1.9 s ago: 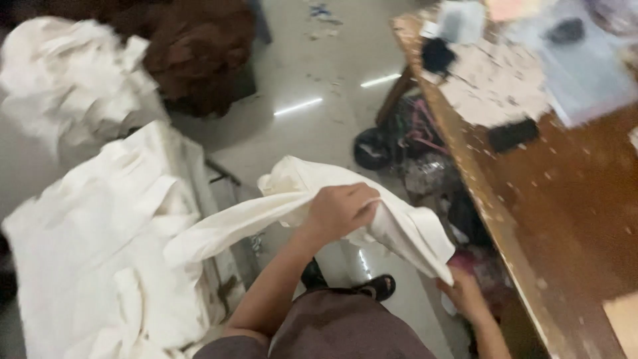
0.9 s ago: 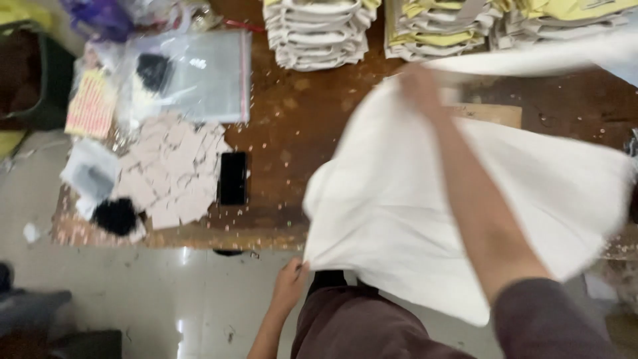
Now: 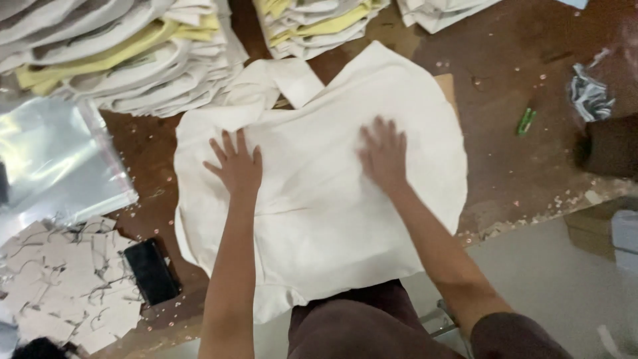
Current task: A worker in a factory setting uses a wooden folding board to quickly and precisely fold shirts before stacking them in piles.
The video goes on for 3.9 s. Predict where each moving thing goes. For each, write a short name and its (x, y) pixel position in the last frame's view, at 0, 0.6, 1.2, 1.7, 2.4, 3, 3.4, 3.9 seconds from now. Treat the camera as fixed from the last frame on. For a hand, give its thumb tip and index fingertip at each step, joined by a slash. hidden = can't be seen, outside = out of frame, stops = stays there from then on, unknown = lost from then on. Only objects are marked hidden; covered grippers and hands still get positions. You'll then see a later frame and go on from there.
cream long-sleeved shirt: (319, 189) (336, 175) (339, 185) (311, 215) (322, 194) (322, 194) (332, 211) (322, 190)
wooden folding board: (448, 90) (448, 90) (501, 109) (425, 135) (233, 231) (223, 211) stops
left hand: (258, 148)/(244, 130) (364, 191)/(359, 170) (372, 200)/(361, 174) (228, 212)/(215, 195) (180, 291)/(179, 279) (225, 341)/(228, 332) (275, 351)/(273, 332) (200, 265)/(195, 250)
right hand: (362, 150)/(366, 130) (502, 136)/(511, 130) (540, 127)/(549, 120) (486, 182)/(486, 181) (277, 251)/(286, 234) (423, 278)/(436, 276) (411, 283)/(404, 274) (390, 239)/(397, 224)

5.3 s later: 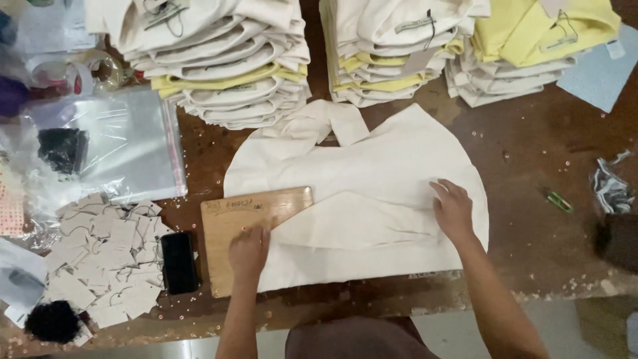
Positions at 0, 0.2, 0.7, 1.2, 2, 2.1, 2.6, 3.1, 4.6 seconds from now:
cream long-sleeved shirt: (359, 204) (357, 196) (352, 229) (350, 231) (343, 242) (346, 243) (350, 228) (362, 228) (300, 236)
left hand: (266, 228)/(260, 229) (257, 156)/(240, 150) (263, 249)/(256, 241) (260, 257)/(257, 251) (255, 285)/(248, 265) (254, 289)/(245, 269) (332, 248)/(323, 238) (454, 247)/(452, 241) (355, 284)/(351, 273)
right hand: (437, 198)/(430, 181) (407, 133)/(401, 118) (434, 234)/(432, 226) (332, 154)/(331, 150) (274, 211)/(276, 189) (270, 219)/(273, 199) (450, 207)/(458, 191) (484, 222)/(482, 201) (346, 235)/(337, 234)

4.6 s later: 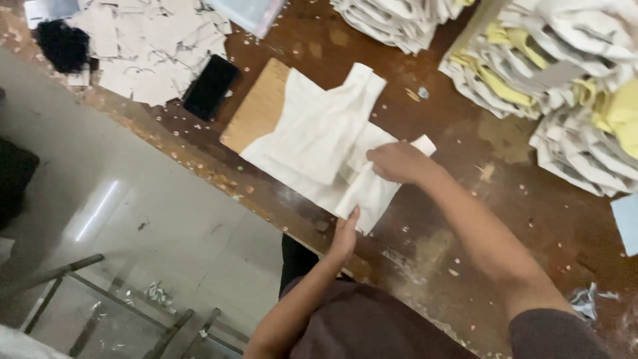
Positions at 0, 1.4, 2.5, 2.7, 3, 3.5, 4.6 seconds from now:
cream long-sleeved shirt: (329, 145) (308, 167) (305, 133) (275, 105) (269, 95) (274, 92) (286, 102)
wooden folding board: (257, 108) (318, 232) (462, 192) stops
pale pink hang tag with black string: hidden hidden hidden hidden hidden (189, 3) (319, 184)
left hand: (360, 202)/(353, 200) (285, 217)/(281, 211) (264, 164)/(260, 166) (225, 123)/(221, 127) (181, 14)/outside (196, 26)/(200, 21) (279, 156)/(281, 153)
right hand: (375, 166)/(366, 161) (361, 181)/(365, 169) (291, 166)/(310, 139) (252, 137)/(273, 113) (249, 122)/(270, 100) (262, 119)/(279, 101) (300, 188)/(301, 185)

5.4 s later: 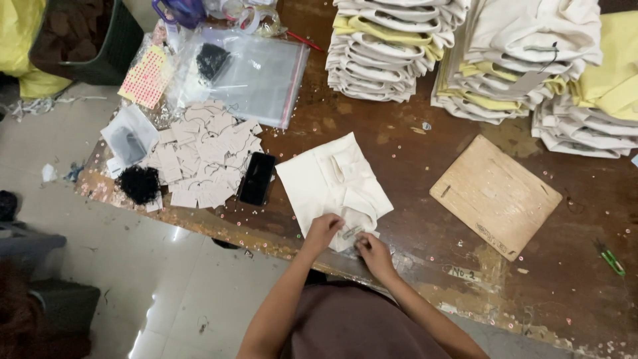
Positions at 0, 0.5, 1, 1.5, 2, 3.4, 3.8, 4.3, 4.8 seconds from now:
cream long-sleeved shirt: (333, 189) (332, 190) (332, 190) (331, 191) (331, 189) (327, 188) (330, 172) outside outside
pale pink hang tag with black string: (373, 236) (366, 242) (358, 249) (352, 252) (354, 249) (342, 194) (336, 176) outside outside
left hand: (342, 222)/(341, 223) (340, 220)/(334, 205) (353, 240)/(360, 222) (352, 235)/(357, 220) (353, 233)/(358, 219) (313, 224)/(303, 231) (326, 189)/(319, 176) outside outside
right hand: (356, 248)/(356, 240) (364, 255)/(361, 250) (363, 241)/(362, 240) (357, 239)/(355, 236) (356, 236)/(355, 233) (355, 180)/(368, 164) (350, 163)/(348, 160) outside outside

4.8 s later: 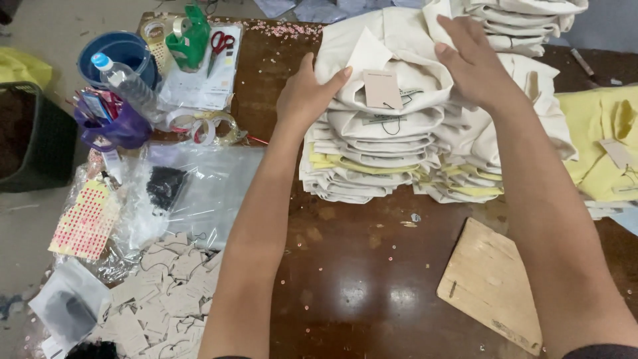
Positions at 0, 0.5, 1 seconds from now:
left hand: (347, 67)/(306, 52) (308, 170)/(296, 166) (330, 182)/(344, 187)
right hand: (440, 45)/(441, 20) (390, 108)/(401, 70) (378, 113)/(390, 78)

